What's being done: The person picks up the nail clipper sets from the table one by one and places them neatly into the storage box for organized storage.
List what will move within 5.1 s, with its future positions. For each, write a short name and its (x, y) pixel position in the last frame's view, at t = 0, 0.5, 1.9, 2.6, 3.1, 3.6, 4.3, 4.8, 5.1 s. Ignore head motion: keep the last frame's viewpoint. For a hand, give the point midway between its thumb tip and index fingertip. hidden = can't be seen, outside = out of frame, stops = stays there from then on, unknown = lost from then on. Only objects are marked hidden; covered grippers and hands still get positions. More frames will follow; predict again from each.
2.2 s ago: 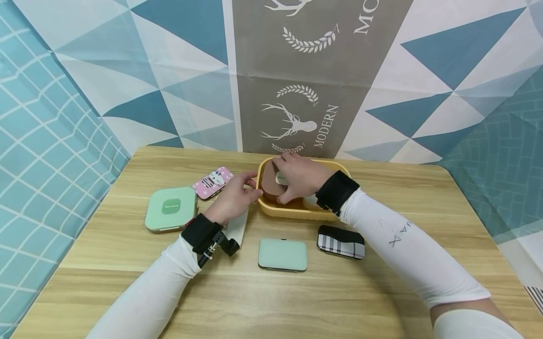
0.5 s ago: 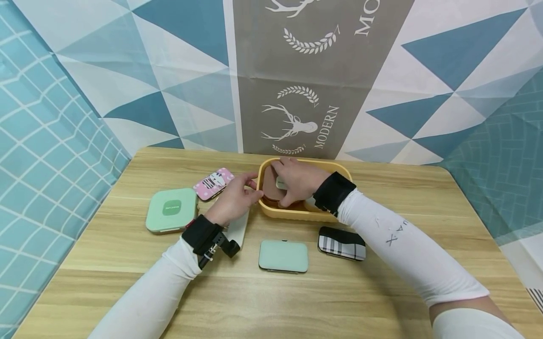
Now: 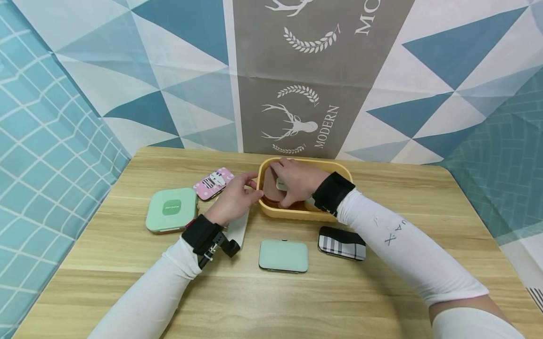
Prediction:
right hand: (270, 186) (269, 187) (269, 189) (269, 190) (270, 190) (270, 191) (276, 186) (287, 177) (292, 173)

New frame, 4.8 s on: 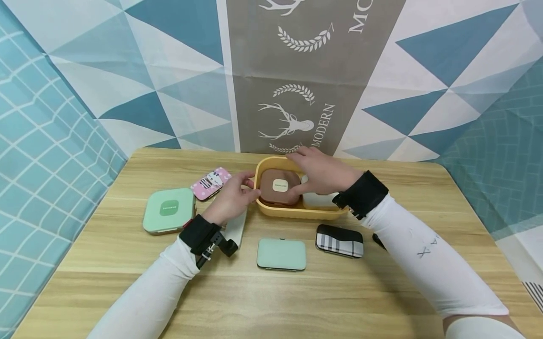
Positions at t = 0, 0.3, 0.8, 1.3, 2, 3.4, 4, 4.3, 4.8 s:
plain black nail clipper case: (379, 240) (379, 240) (379, 240) (379, 240) (379, 240) (379, 240) (379, 240) (379, 240) (401, 239)
right hand: (284, 176) (289, 172) (303, 171) (317, 172) (343, 182) (369, 216) (375, 225) (376, 230) (377, 237)

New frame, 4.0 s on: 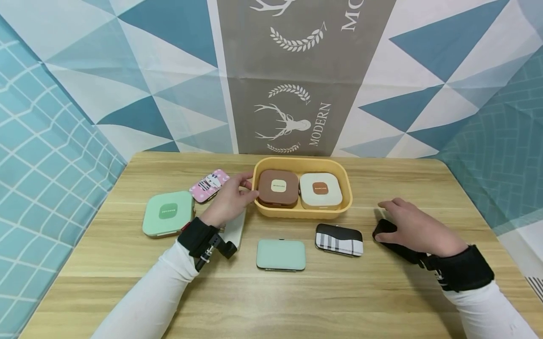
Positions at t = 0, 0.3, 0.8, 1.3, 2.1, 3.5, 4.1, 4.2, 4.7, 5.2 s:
plain black nail clipper case: (395, 241) (395, 241) (392, 238) (393, 238) (391, 238) (395, 230) (392, 216) (391, 215) (387, 208) (381, 202)
right hand: (374, 223) (375, 228) (377, 235) (381, 237) (385, 239) (388, 232) (383, 216) (381, 215) (379, 207) (374, 201)

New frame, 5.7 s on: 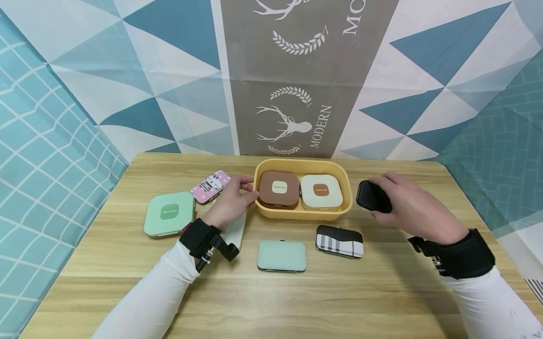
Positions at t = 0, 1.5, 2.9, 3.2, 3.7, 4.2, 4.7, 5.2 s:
plain black nail clipper case: (377, 199) (360, 188) (341, 179) (337, 176) (334, 174) (330, 175) (324, 174) (323, 174)
right hand: (369, 199) (351, 188) (333, 178) (330, 176) (327, 176) (322, 176) (317, 177) (315, 177)

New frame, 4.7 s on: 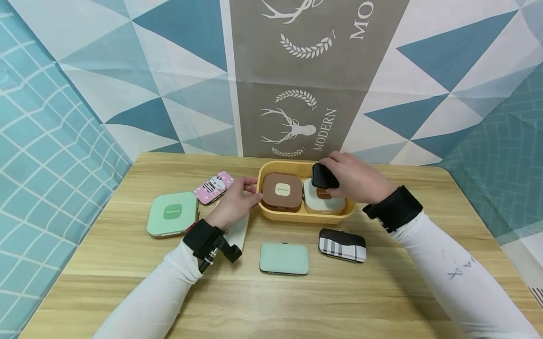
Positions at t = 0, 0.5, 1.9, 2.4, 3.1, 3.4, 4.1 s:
plain black nail clipper case: (328, 177) (327, 177) (320, 180) stops
right hand: (321, 180) (319, 180) (313, 185) stops

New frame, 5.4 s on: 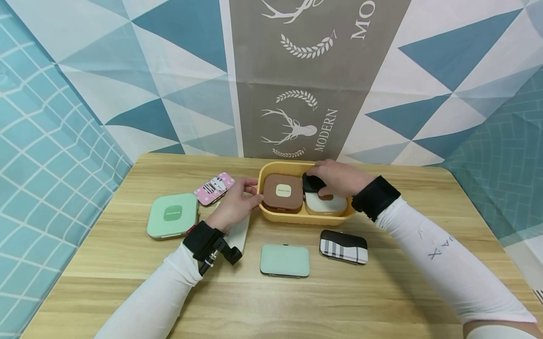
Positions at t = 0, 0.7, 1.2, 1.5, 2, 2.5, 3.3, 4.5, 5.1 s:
right hand: (309, 187) (312, 186) (315, 187) (319, 190) (331, 201) (335, 216) (335, 243) (332, 248) (332, 248)

